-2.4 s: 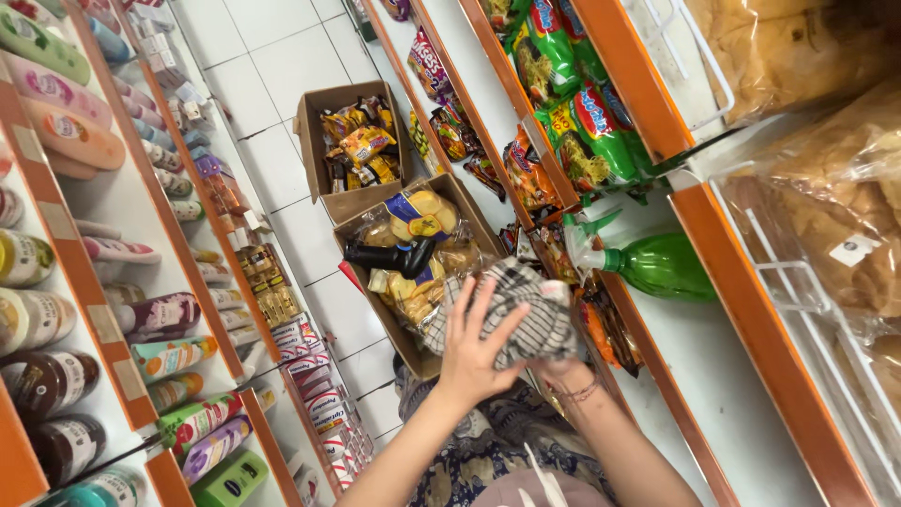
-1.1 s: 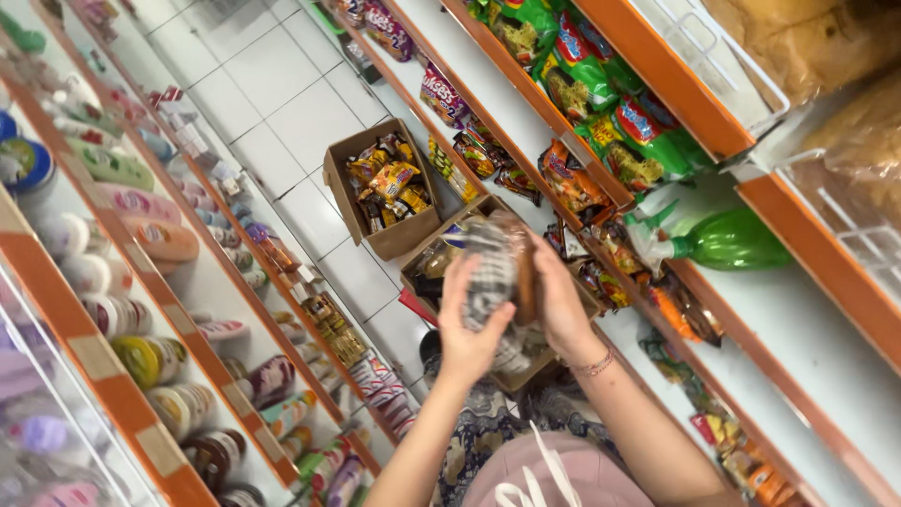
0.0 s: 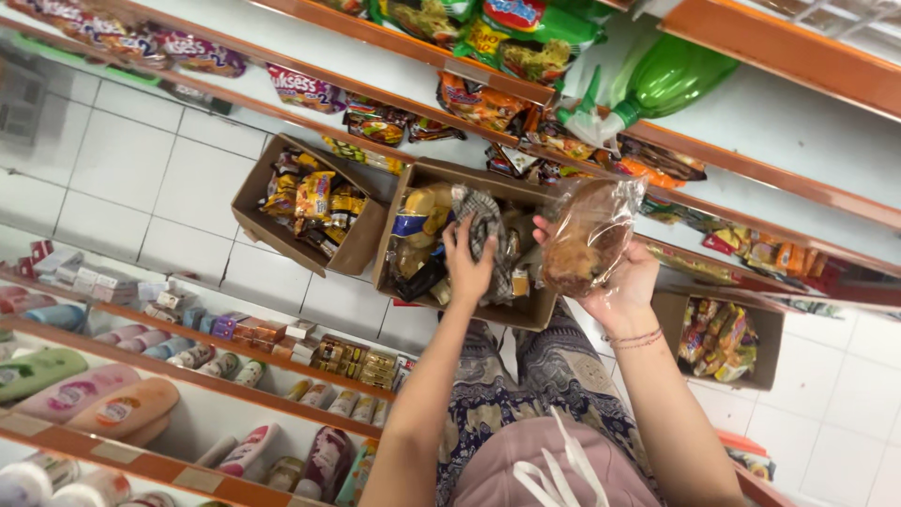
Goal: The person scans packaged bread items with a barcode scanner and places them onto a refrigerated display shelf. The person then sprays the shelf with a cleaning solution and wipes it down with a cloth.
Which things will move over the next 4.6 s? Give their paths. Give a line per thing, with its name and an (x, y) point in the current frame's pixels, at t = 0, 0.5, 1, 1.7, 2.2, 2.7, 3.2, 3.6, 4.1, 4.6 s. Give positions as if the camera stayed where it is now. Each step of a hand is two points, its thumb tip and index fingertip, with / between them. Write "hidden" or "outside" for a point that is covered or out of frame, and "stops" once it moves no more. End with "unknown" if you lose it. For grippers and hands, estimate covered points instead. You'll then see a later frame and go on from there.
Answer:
black barcode scanner: (420, 279) (420, 279) (474, 280) (545, 374) (548, 311) outside outside outside outside (571, 244)
checkered cloth: (480, 232) (520, 286) stops
wrapped oval brown bun: (586, 239) (594, 266) (576, 272) (592, 292) (688, 261) outside hidden outside outside hidden
left hand: (493, 238)/(471, 216) (452, 296)/(435, 239) (475, 315)/(473, 301) (528, 401)/(520, 354) (556, 382)/(561, 332) outside unknown
right hand: (622, 234)/(570, 205) (611, 269)/(610, 234) (590, 307)/(613, 238) (626, 314)/(625, 272) (743, 352)/(764, 258) outside unknown

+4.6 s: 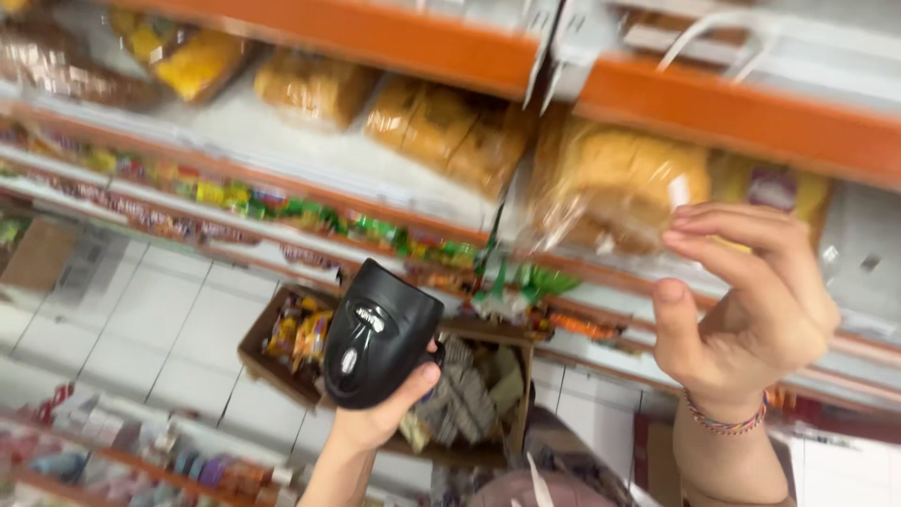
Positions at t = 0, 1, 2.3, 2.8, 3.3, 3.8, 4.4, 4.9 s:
black barcode scanner: (377, 335) (398, 304) (408, 322) (409, 324) (404, 322) (478, 387) (607, 474) outside
checkered cloth: (453, 399) (447, 305) hidden (451, 358) stops
wrapped yellow cake with cupcake label: hidden hidden (482, 314) (481, 311) (487, 321) (550, 340) (664, 396) (814, 452)
left hand: (432, 370)/(423, 336) (416, 322)/(394, 308) (410, 340)/(423, 319) (413, 341)/(416, 320) (414, 343)/(412, 330) (481, 415)/(481, 382) (606, 502)/(614, 471) outside
right hand: (656, 256)/(674, 231) (448, 309)/(465, 270) (485, 329)/(492, 303) (478, 322)/(487, 307) (488, 312)/(490, 305) (566, 339)/(564, 318) (687, 407)/(680, 376) (813, 486)/(848, 440)

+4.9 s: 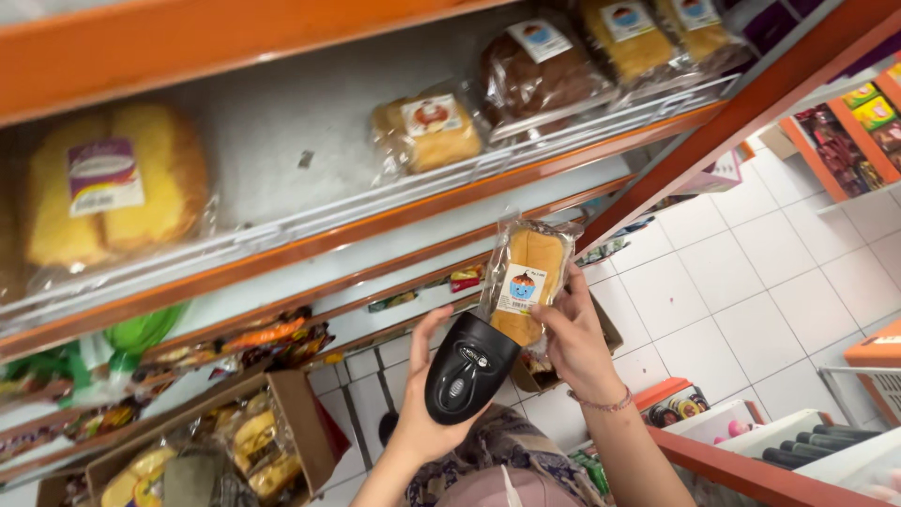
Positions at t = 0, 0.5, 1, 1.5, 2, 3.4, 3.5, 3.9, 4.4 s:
black barcode scanner: (469, 369) (517, 326) (501, 283) (585, 243) (688, 183) (469, 238) (424, 266) (288, 345) (277, 333)
wrapped yellow cake with cupcake label: (529, 282) (589, 237) (608, 170) (664, 89) (740, 45) hidden hidden hidden hidden
left hand: (490, 393)/(484, 358) (527, 364)/(538, 301) (516, 317)/(529, 241) (602, 270)/(614, 202) (710, 205)/(687, 143) (503, 232)/(469, 225) (457, 253)/(419, 254) (311, 330)/(282, 340) (295, 331)/(280, 332)
right hand: (535, 309)/(548, 258) (579, 321)/(616, 245) (604, 265)/(636, 231) (658, 180)/(682, 152) (710, 109)/(745, 68) (530, 184)/(529, 168) (469, 198)/(463, 185) (282, 260)/(268, 258) (330, 290)/(328, 294)

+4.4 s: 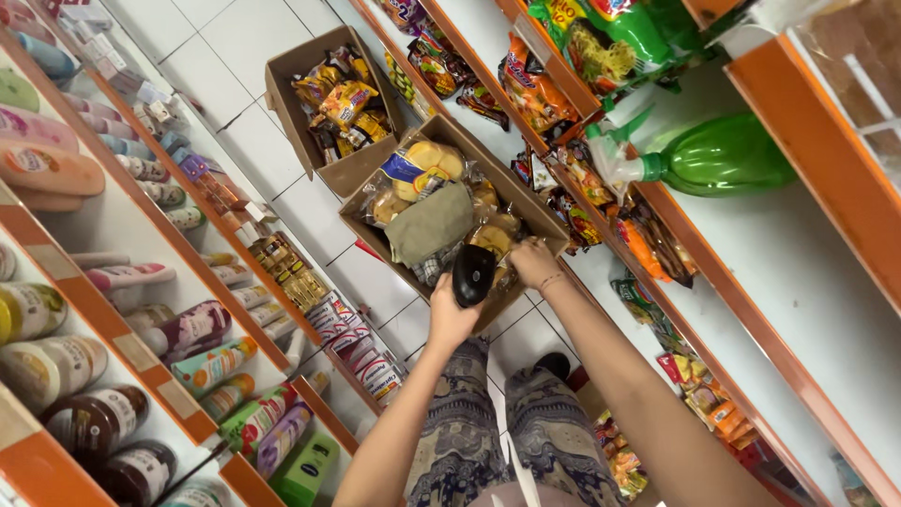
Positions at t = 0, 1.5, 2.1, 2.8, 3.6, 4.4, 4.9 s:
black barcode scanner: (472, 275) outside outside outside outside outside outside
wrapped yellow cake with cupcake label: (518, 256) outside outside outside outside outside hidden
left hand: (481, 294)/(474, 277) outside outside outside outside outside outside
right hand: (518, 267)/(512, 265) outside outside outside outside outside outside

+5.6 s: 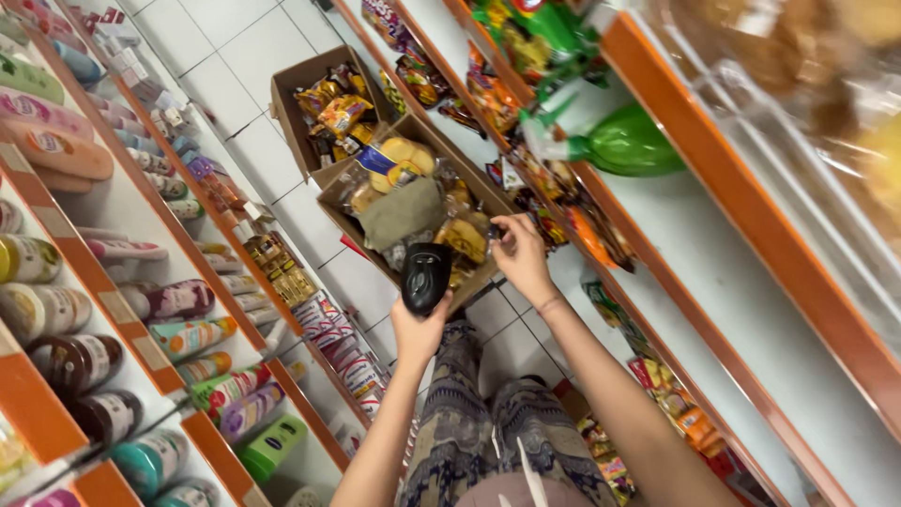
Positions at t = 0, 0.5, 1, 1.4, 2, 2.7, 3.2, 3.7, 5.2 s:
black barcode scanner: (425, 277) (429, 228) (462, 266) (486, 322) (425, 302) (531, 383) (463, 381) (430, 349) outside
BreadMart bread pack: (462, 239) (471, 226) (467, 225) (477, 273) (518, 303) (545, 221) (545, 234) (656, 344) outside
left hand: (448, 293)/(435, 284) (443, 243)/(432, 231) (457, 292)/(463, 258) (467, 350)/(481, 308) (437, 362)/(439, 286) (541, 426)/(532, 371) (475, 401)/(462, 352) (491, 338)/(494, 243) outside
right hand: (494, 242)/(494, 223) (470, 200)/(473, 187) (479, 233)/(478, 229) (497, 269)/(495, 260) (630, 319)/(629, 195) (600, 271)/(604, 216) (598, 293)/(613, 228) (670, 459)/(809, 368) outside

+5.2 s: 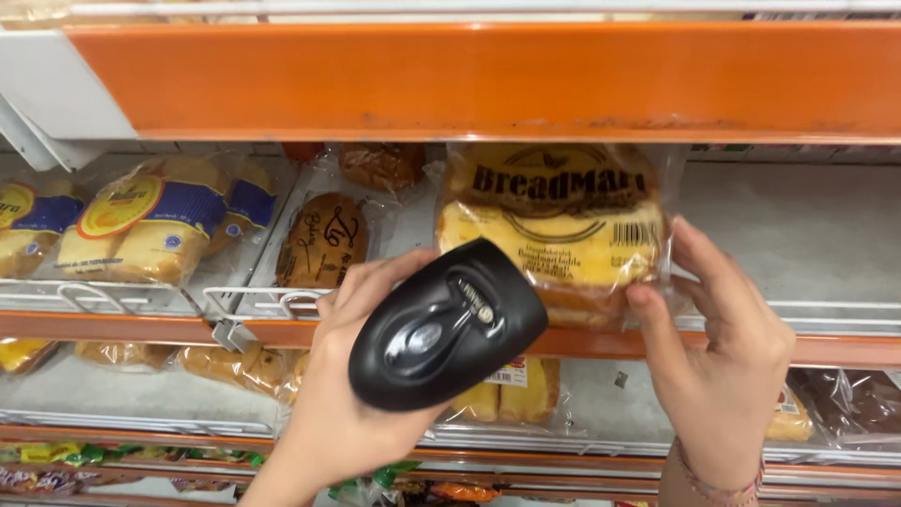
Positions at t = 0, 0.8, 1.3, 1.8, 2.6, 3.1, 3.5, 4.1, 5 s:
black barcode scanner: (443, 327) (470, 305) (412, 330) outside outside (270, 504) (267, 504) outside outside
checkered cloth: hidden hidden hidden hidden (393, 480) (393, 480) (329, 426) (354, 394) (350, 402)
BreadMart bread pack: (553, 225) (542, 215) (517, 182) (517, 182) hidden hidden hidden hidden hidden
olive green cloth: (331, 499) (331, 499) (331, 499) (331, 499) (331, 499) (312, 449) (313, 455) (351, 414) (329, 408)
left hand: (462, 385)/(442, 283) (471, 353)/(464, 290) (441, 365)/(418, 302) outside outside (289, 498)/outside (289, 500)/(282, 503) (289, 505)/(283, 503) outside
right hand: (639, 279)/(680, 221) (614, 295)/(621, 260) (628, 312)/(649, 266) (406, 453)/(407, 423) (284, 439)/(274, 432) (303, 458)/(314, 413) (306, 459)/(313, 445) (358, 412)/(346, 385) (308, 490)/(292, 490)

